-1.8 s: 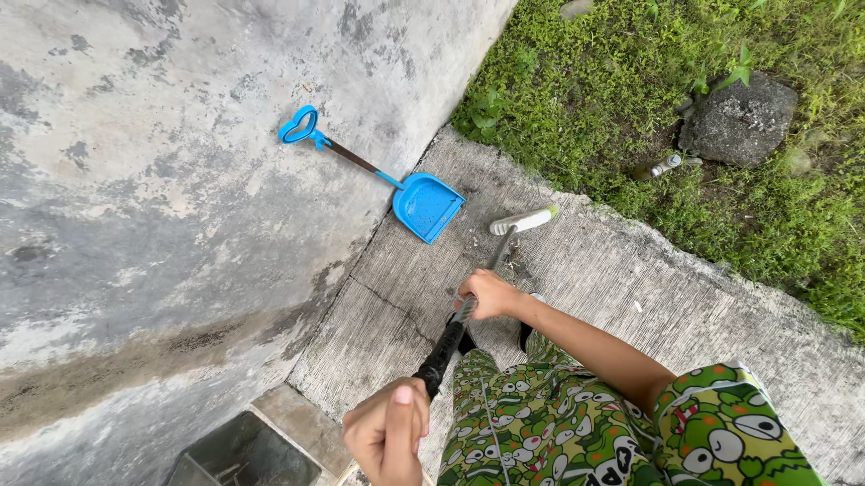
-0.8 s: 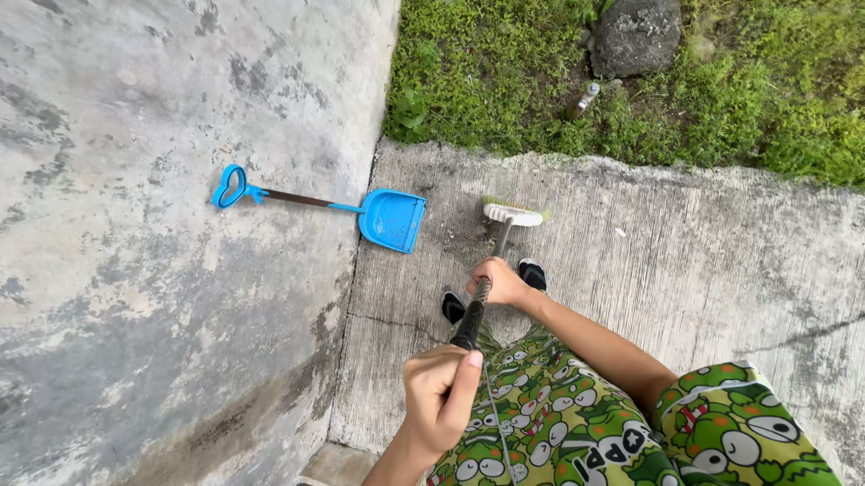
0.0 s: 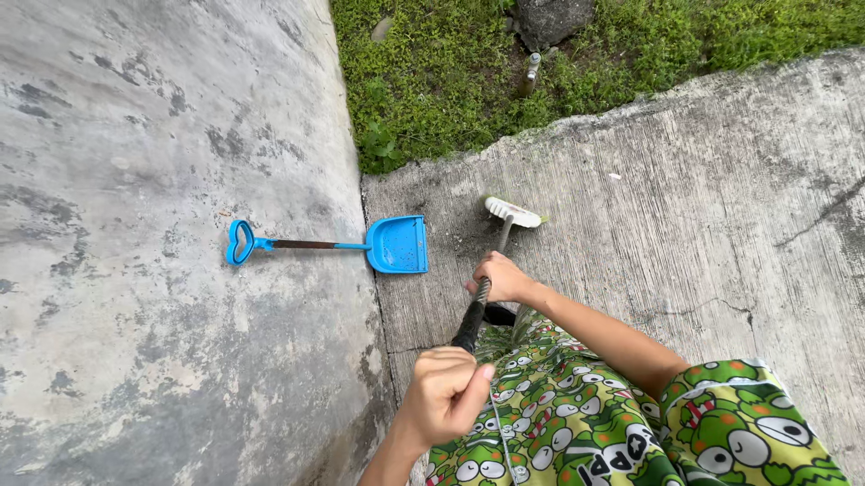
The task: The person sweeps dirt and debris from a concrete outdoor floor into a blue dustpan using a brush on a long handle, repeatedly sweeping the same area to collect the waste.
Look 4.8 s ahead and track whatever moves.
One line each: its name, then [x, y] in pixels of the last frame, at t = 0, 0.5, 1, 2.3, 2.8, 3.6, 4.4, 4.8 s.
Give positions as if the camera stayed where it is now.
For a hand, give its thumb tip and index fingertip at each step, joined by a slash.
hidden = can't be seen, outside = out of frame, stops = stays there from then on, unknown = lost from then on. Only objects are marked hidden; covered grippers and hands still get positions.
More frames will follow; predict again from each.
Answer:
long-handled broom with white head: [485, 286] [589, 235] [555, 279] [441, 251] [494, 266] [491, 317] [445, 313] [498, 386]
left hand: [489, 367]/[457, 397] [581, 304]/[556, 326] [606, 395]/[557, 416] [398, 269]/[376, 289] [446, 290]/[449, 311] [471, 373]/[441, 383] [392, 400]/[355, 397] [450, 394]/[416, 398]
right hand: [469, 287]/[488, 288] [552, 234]/[577, 238] [508, 274]/[531, 282] [443, 250]/[455, 250] [493, 249]/[499, 246] [474, 292]/[477, 297] [439, 292]/[450, 282] [502, 365]/[507, 368]

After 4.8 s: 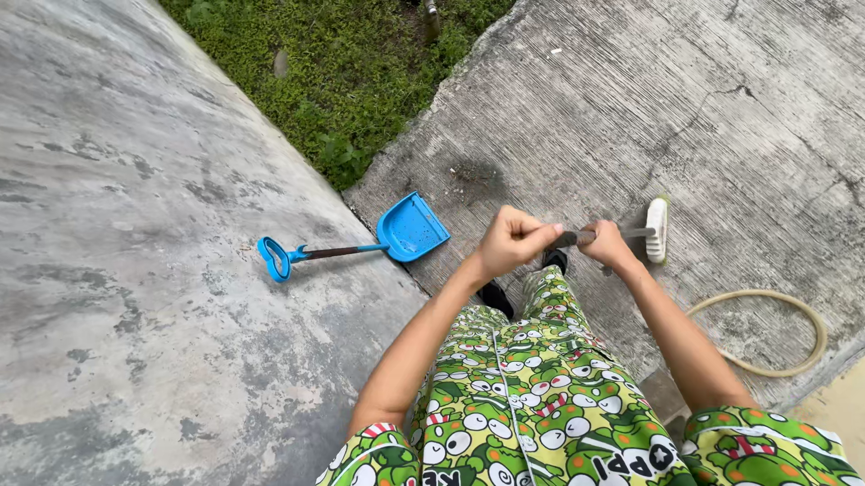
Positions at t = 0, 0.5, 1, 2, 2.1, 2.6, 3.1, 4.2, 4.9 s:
long-handled broom with white head: [589, 236] [516, 201] [594, 279] [462, 248] [453, 249] [468, 272] [617, 383] [723, 424] [657, 484]
left hand: [560, 228]/[530, 258] [635, 273]/[571, 275] [587, 276]/[533, 275] [447, 298]/[394, 338] [430, 300]/[381, 351] [518, 316]/[504, 399] [774, 364]/[850, 465] [825, 382]/outside outside
right hand: [576, 242]/[581, 242] [512, 230]/[508, 231] [560, 283]/[578, 293] [454, 256]/[465, 249] [455, 262]/[466, 253] [489, 286]/[487, 274] [633, 366]/[609, 336] [703, 388]/[683, 364] [648, 427]/[625, 414]

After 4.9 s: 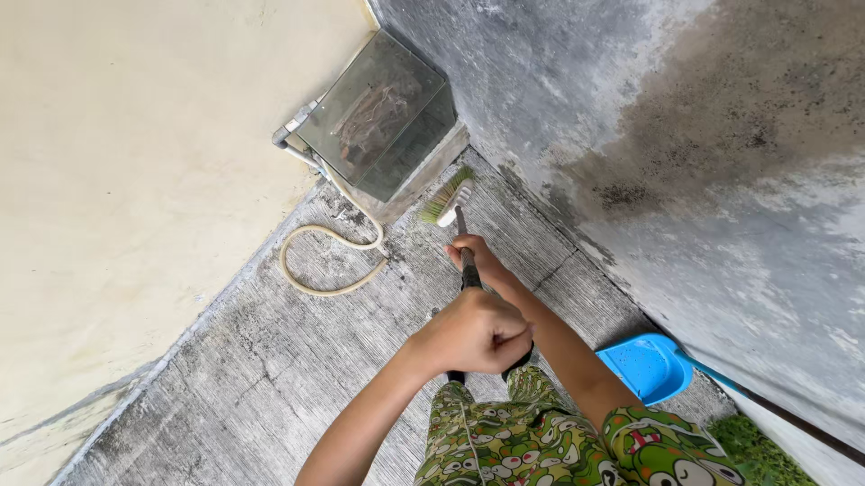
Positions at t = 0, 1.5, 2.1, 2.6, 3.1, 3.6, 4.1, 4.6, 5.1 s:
long-handled broom with white head: [466, 252] hidden [408, 134] [427, 155] [448, 176] [411, 201] [487, 247] [522, 351] [425, 306]
left hand: [532, 337]/[492, 345] [480, 31]/[437, 56] [520, 65]/[477, 81] [469, 79]/[426, 93] [446, 107]/[398, 117] [461, 209]/[423, 209] [605, 341]/[573, 327] [649, 409]/[589, 381] [528, 389]/[494, 377]
right hand: [444, 250]/[463, 260] [439, 110]/[443, 112] [438, 130]/[442, 126] [437, 143]/[438, 133] [450, 180]/[454, 160] [422, 197]/[427, 190] [483, 229]/[486, 234] [521, 286]/[535, 268] [429, 282]/[441, 282]

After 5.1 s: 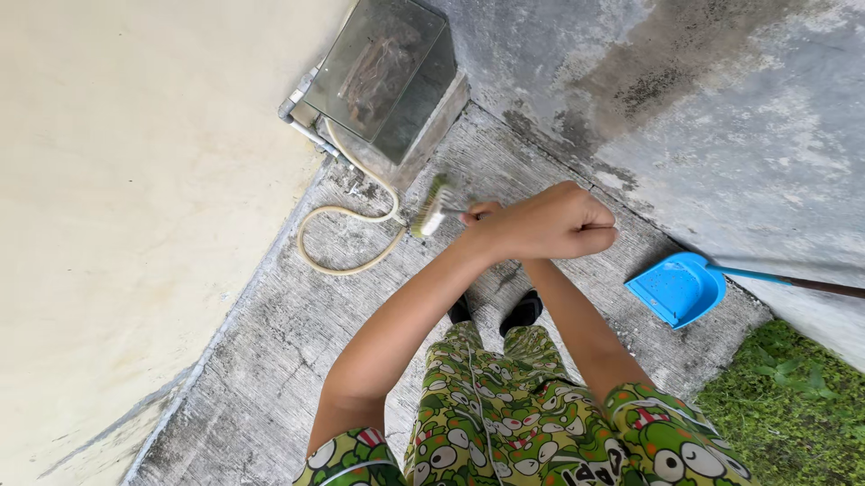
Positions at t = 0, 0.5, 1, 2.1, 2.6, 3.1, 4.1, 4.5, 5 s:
long-handled broom with white head: [473, 216] hidden hidden [701, 331] [642, 378] [607, 413] outside outside outside
left hand: [611, 236]/[573, 235] [578, 232]/[523, 225] [679, 300]/[620, 282] [846, 479]/[805, 444] outside outside outside outside outside
right hand: [464, 211]/[474, 210] [478, 197]/[489, 202] [547, 229]/[554, 240] [667, 304]/[661, 323] [633, 330]/[628, 355] [581, 348]/[588, 372] [566, 456]/[577, 453] outside outside/[576, 477]

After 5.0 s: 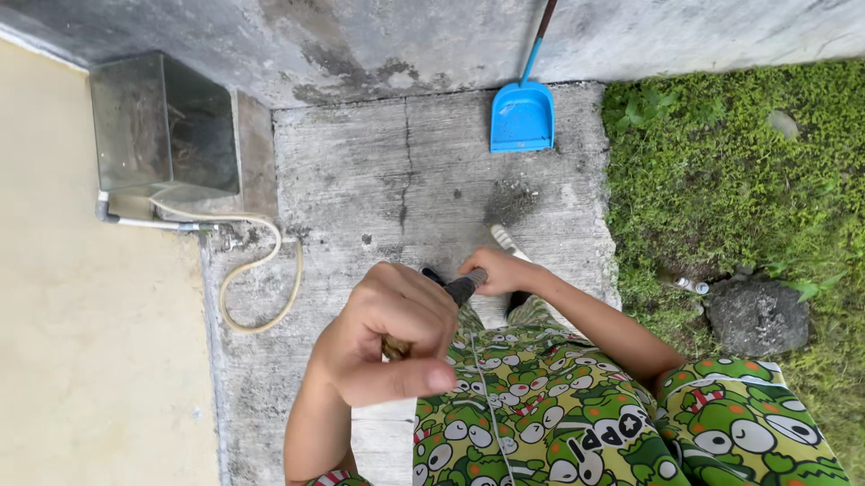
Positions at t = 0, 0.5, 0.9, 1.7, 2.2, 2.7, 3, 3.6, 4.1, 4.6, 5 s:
long-handled broom with white head: [478, 275] [519, 185] [463, 220] [487, 175] [504, 134] [563, 147] [536, 161] [569, 78] [527, 145] [502, 185] [487, 224]
left hand: [452, 381]/[387, 365] [488, 230]/[456, 243] [422, 251]/[377, 255] [437, 162]/[395, 127] [471, 97]/[432, 75] [597, 13]/[551, 24] [573, 69]/[538, 57] outside outside outside outside
right hand: [472, 294]/[464, 279] [509, 183]/[521, 189] [456, 228]/[466, 231] [474, 194]/[480, 204] [481, 156]/[486, 163] [538, 184]/[548, 184] [512, 181]/[513, 196] [536, 120]/[539, 124] [540, 82]/[541, 87] [497, 188]/[501, 185] [462, 231]/[476, 215]

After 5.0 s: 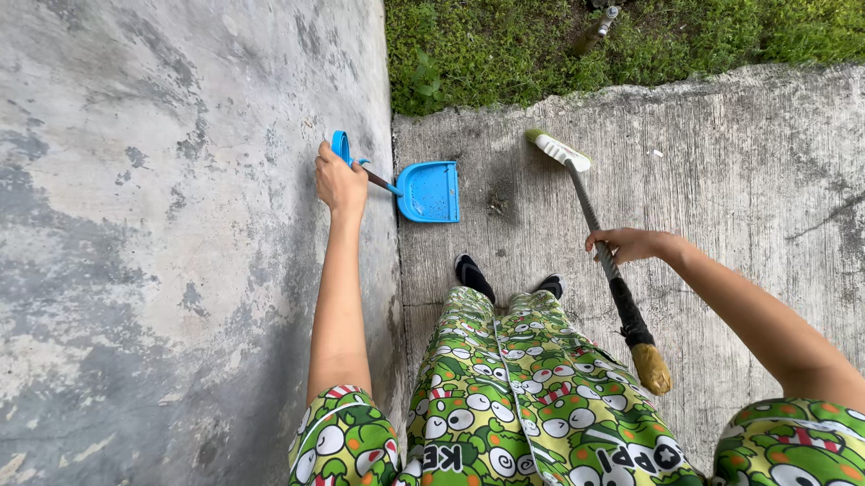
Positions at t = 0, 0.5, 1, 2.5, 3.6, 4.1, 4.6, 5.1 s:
long-handled broom with white head: [599, 240] [629, 272] [622, 223] [586, 146] [521, 120] [514, 127] [520, 129] [589, 146]
blue long-handled dustpan: [407, 192] [402, 204] [407, 231] [490, 314] [515, 326] [477, 298] [455, 302] [457, 302]
left hand: [355, 164]/[323, 145] [360, 202]/[347, 180] [383, 275]/[370, 260] [534, 405]/[512, 409] [573, 408]/[559, 416] [506, 370]/[496, 372] [464, 355]/[452, 354] [450, 373]/[436, 374]
right hand: [609, 267]/[585, 251] [638, 303]/[642, 289] [657, 249]/[649, 229] [614, 141]/[596, 139] [536, 108]/[522, 109] [535, 116]/[525, 114] [541, 120]/[528, 116] [620, 139]/[602, 130]

